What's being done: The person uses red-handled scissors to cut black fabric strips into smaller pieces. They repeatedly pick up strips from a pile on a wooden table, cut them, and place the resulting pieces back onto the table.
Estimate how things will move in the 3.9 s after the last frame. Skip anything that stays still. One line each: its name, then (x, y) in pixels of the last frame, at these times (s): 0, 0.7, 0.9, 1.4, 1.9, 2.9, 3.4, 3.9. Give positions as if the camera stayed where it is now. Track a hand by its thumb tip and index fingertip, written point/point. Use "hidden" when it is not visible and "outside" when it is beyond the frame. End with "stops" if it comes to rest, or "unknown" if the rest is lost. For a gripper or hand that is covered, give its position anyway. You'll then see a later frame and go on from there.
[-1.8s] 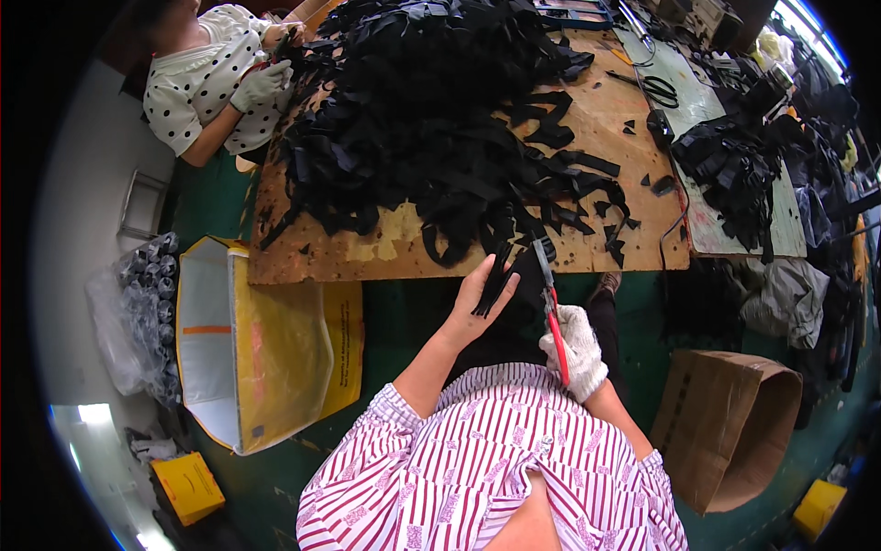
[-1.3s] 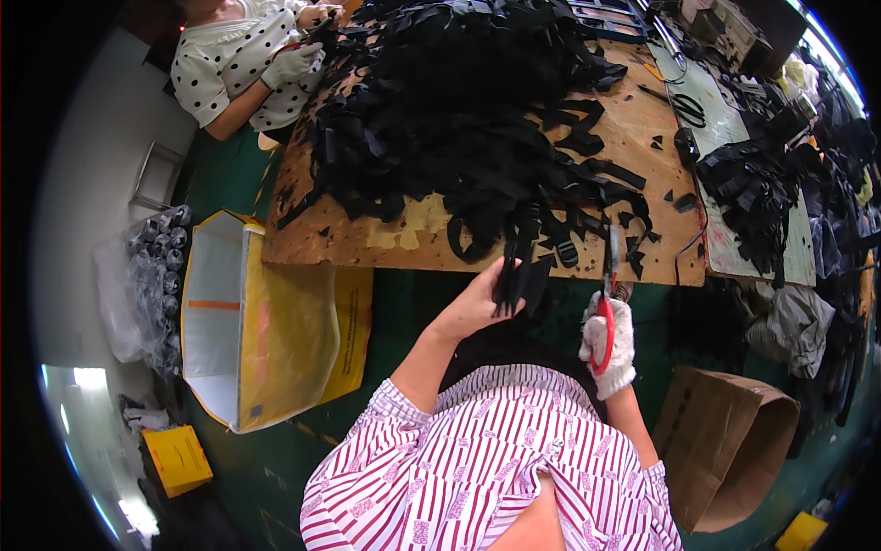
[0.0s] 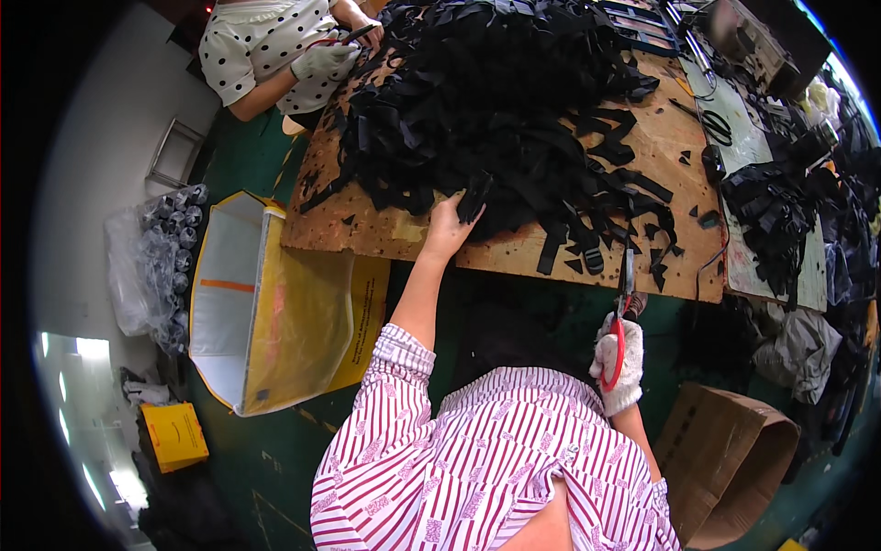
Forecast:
red-handled scissors: (621, 311) (618, 314) (618, 314) (615, 315) (578, 310) (571, 304) (574, 306) (604, 299)
bunch of black fabric strips: (472, 197) (473, 198) (447, 193) (359, 202) (473, 240) (516, 261) (522, 273) (524, 289)
left hand: (479, 208)/(472, 202) (478, 210)/(472, 197) (455, 203)/(452, 195) (377, 193)/(392, 174) (501, 248)/(499, 241) (542, 264)/(541, 266) (546, 275)/(541, 283) (546, 284)/(540, 283)
right hand: (607, 337)/(606, 327) (603, 342)/(605, 326) (603, 342)/(606, 327) (596, 342)/(605, 326) (560, 352)/(586, 318) (556, 341)/(583, 307) (561, 341)/(579, 313) (588, 323)/(597, 308)

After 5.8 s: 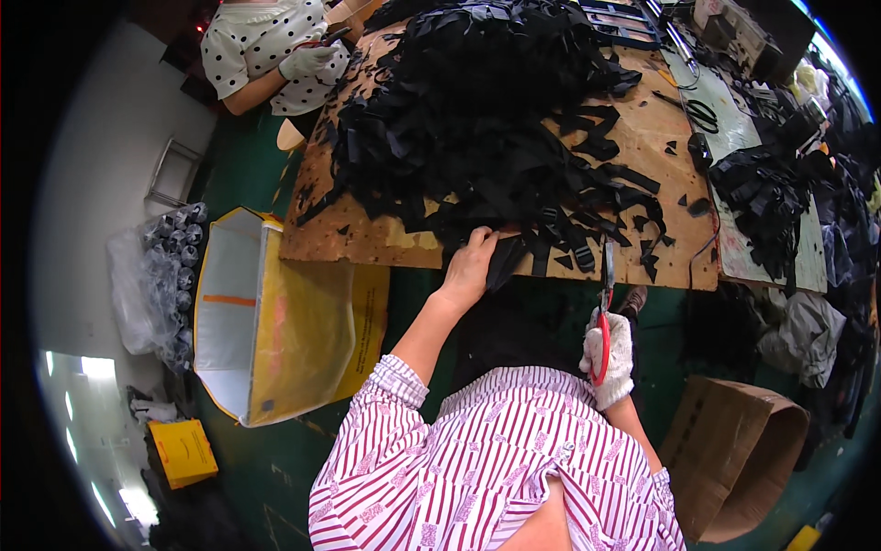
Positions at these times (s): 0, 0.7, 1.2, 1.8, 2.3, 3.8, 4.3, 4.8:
red-handled scissors: (604, 306) (600, 282) (599, 284) (573, 316) (568, 314) (590, 280) (678, 246) (610, 267)
bunch of black fabric strips: (505, 258) (513, 293) (524, 293) (506, 268) (509, 273) (540, 307) (507, 296) (495, 271)
left hand: (485, 262)/(499, 236) (527, 309)/(528, 268) (544, 293)/(540, 283) (533, 273)/(525, 288) (534, 280)/(524, 285) (553, 312)/(548, 306) (524, 293)/(529, 277) (510, 282)/(504, 261)
right hand: (592, 331)/(595, 321) (573, 317)/(596, 290) (571, 317)/(595, 293) (563, 358)/(585, 319) (553, 354)/(576, 325) (568, 316)/(592, 288) (636, 269)/(675, 236) (583, 303)/(607, 274)

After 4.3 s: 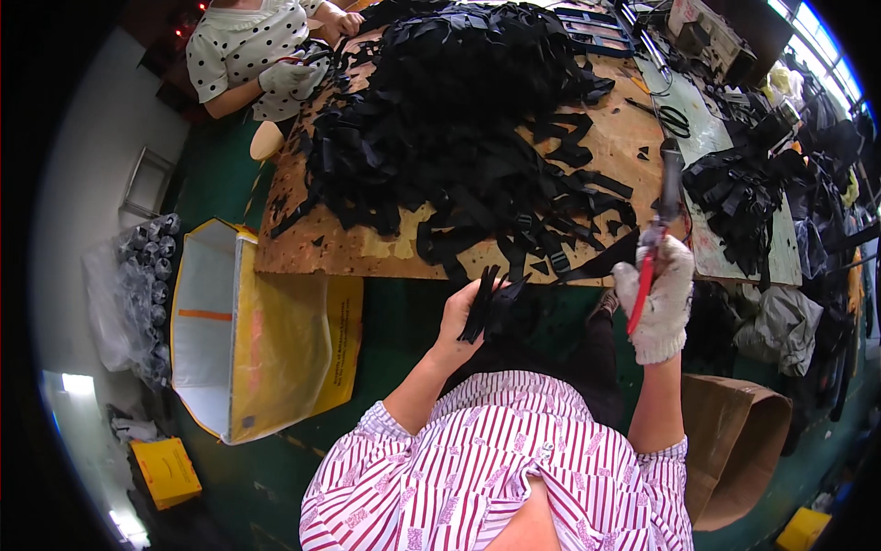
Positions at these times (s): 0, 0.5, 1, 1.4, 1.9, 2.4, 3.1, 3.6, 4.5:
red-handled scissors: (651, 248) (585, 271) (596, 282) (595, 288) (573, 292) (544, 299) (547, 299) (544, 301) (592, 288)
bunch of black fabric strips: (485, 303) (472, 279) (448, 201) (465, 183) (337, 178) (456, 232) (494, 268) (493, 271) (427, 257)
left hand: (501, 300)/(505, 284) (488, 289)/(480, 269) (454, 197)/(444, 186) (454, 186)/(445, 174) (376, 167)/(374, 158) (486, 229)/(485, 227) (510, 250)/(509, 255) (512, 266)/(505, 259) (457, 277)/(455, 250)
right hand: (611, 272)/(648, 239) (560, 307)/(582, 278) (573, 311)/(593, 293) (571, 319)/(589, 300) (550, 327)/(569, 303) (530, 345)/(555, 299) (536, 340)/(555, 309) (533, 338)/(547, 315) (575, 309)/(580, 299)

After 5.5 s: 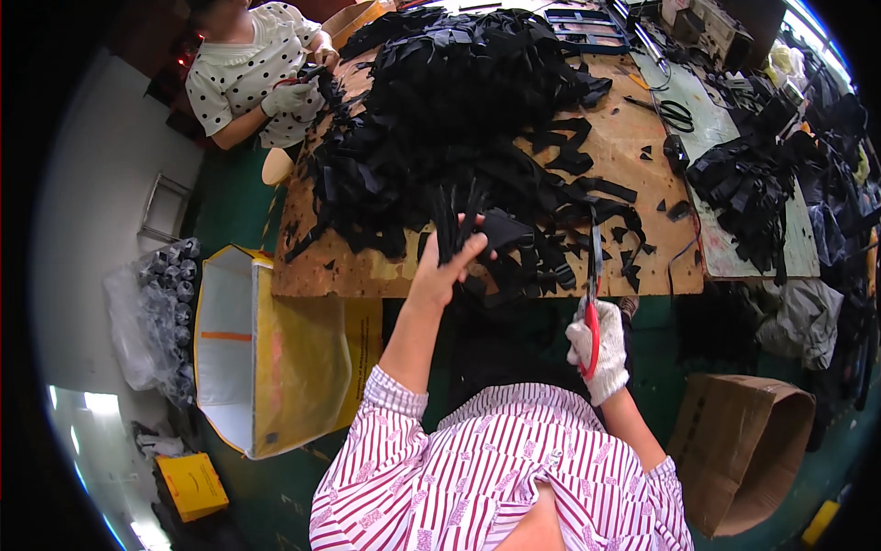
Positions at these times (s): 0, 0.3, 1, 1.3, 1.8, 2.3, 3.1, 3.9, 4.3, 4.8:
red-handled scissors: (591, 296) (594, 270) (585, 274) (566, 322) (549, 326) (545, 322) (545, 322) (596, 308) (593, 313) (582, 315)
bunch of black fabric strips: (456, 223) (524, 307) (488, 295) (476, 275) (483, 277) (487, 279) (496, 305) (376, 293) (416, 233) (446, 256)
left hand: (488, 237)/(482, 222) (538, 312)/(536, 285) (518, 291)/(522, 286) (506, 276)/(508, 277) (511, 280)/(508, 282) (517, 286)/(513, 284) (515, 298)/(510, 309) (392, 277)/(396, 276) (418, 238)/(410, 219) (429, 270)/(431, 245)
right hand: (569, 325)/(584, 310) (564, 296)/(583, 282) (559, 306)/(574, 291) (552, 361)/(576, 322) (541, 364)/(570, 321) (536, 359)/(561, 324) (537, 360)/(558, 328) (585, 328)/(588, 317) (580, 334)/(585, 320) (569, 337)/(577, 323)

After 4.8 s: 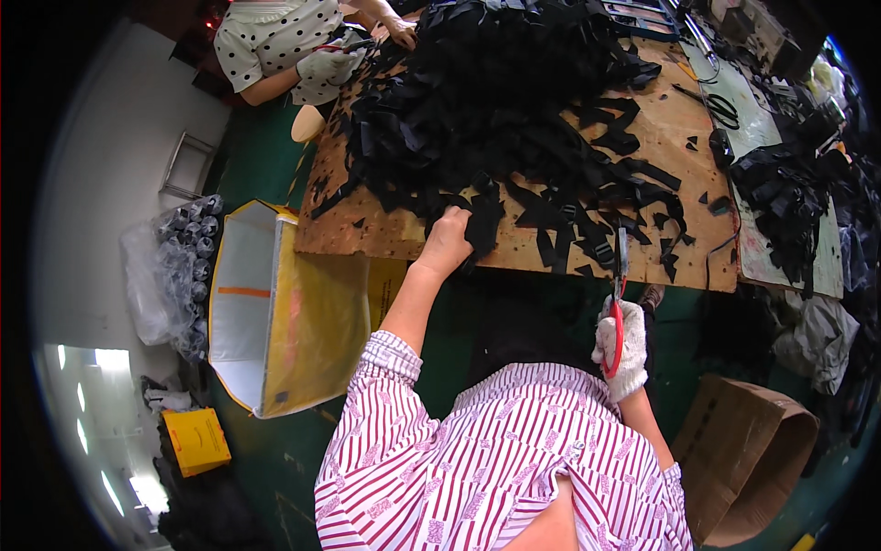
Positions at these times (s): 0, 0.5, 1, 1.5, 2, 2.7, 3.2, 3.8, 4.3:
red-handled scissors: (617, 299) (588, 292) (569, 301) (574, 298) (576, 297) (574, 299) (578, 300) (622, 291) (625, 294)
bunch of black fabric strips: (482, 223) (436, 219) (503, 244) (519, 254) (531, 267) (525, 264) (533, 270) (497, 252) (361, 224)
left hand: (463, 236)/(467, 211) (463, 225)/(461, 220) (528, 250)/(528, 247) (535, 259)/(533, 250) (519, 246)/(529, 263) (541, 271)/(534, 264) (523, 247)/(533, 265) (519, 274)/(516, 250) (387, 198)/(383, 191)
right hand: (601, 320)/(610, 307) (571, 334)/(593, 304) (558, 340)/(589, 298) (561, 339)/(588, 305) (563, 336)/(586, 307) (561, 343)/(589, 307) (565, 341)/(587, 310) (603, 316)/(614, 302) (608, 314)/(616, 303)

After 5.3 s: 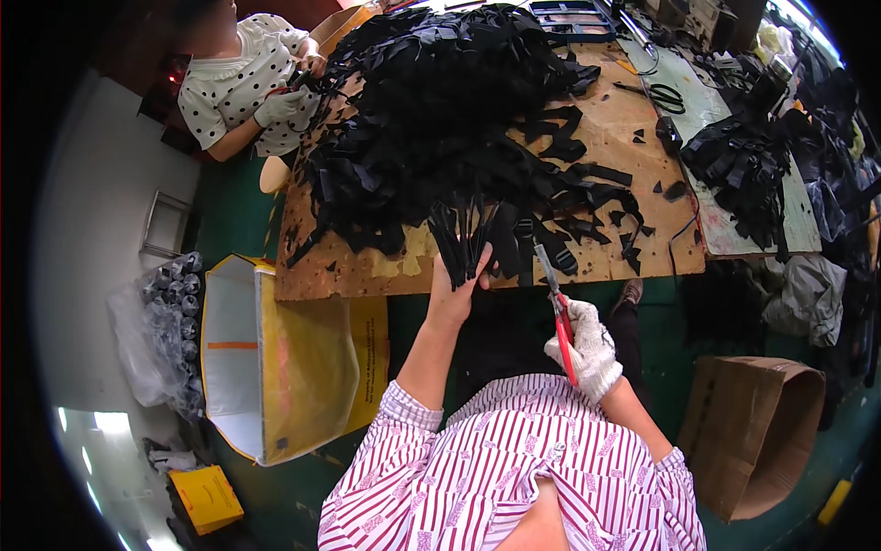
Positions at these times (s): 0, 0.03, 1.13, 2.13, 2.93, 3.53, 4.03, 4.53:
red-handled scissors: (559, 304) (557, 305) (558, 303) (554, 303) (597, 291) (649, 296) (717, 318) (745, 342)
bunch of black fabric strips: (461, 241) (463, 241) (503, 265) (510, 291) (492, 284) (300, 201) (478, 131) (736, 65)
left hand: (488, 250)/(485, 244) (489, 250)/(485, 244) (525, 282)/(518, 263) (511, 281)/(510, 287) (484, 294)/(482, 280) (287, 172)/(299, 167) (506, 87)/(488, 65) (758, 17)/(744, 11)
right hand: (546, 346)/(568, 305) (545, 347)/(567, 305) (545, 343)/(568, 308) (550, 339)/(559, 309) (580, 316)/(588, 301) (639, 310)/(638, 304) (712, 326)/(703, 318) (743, 346)/(730, 344)

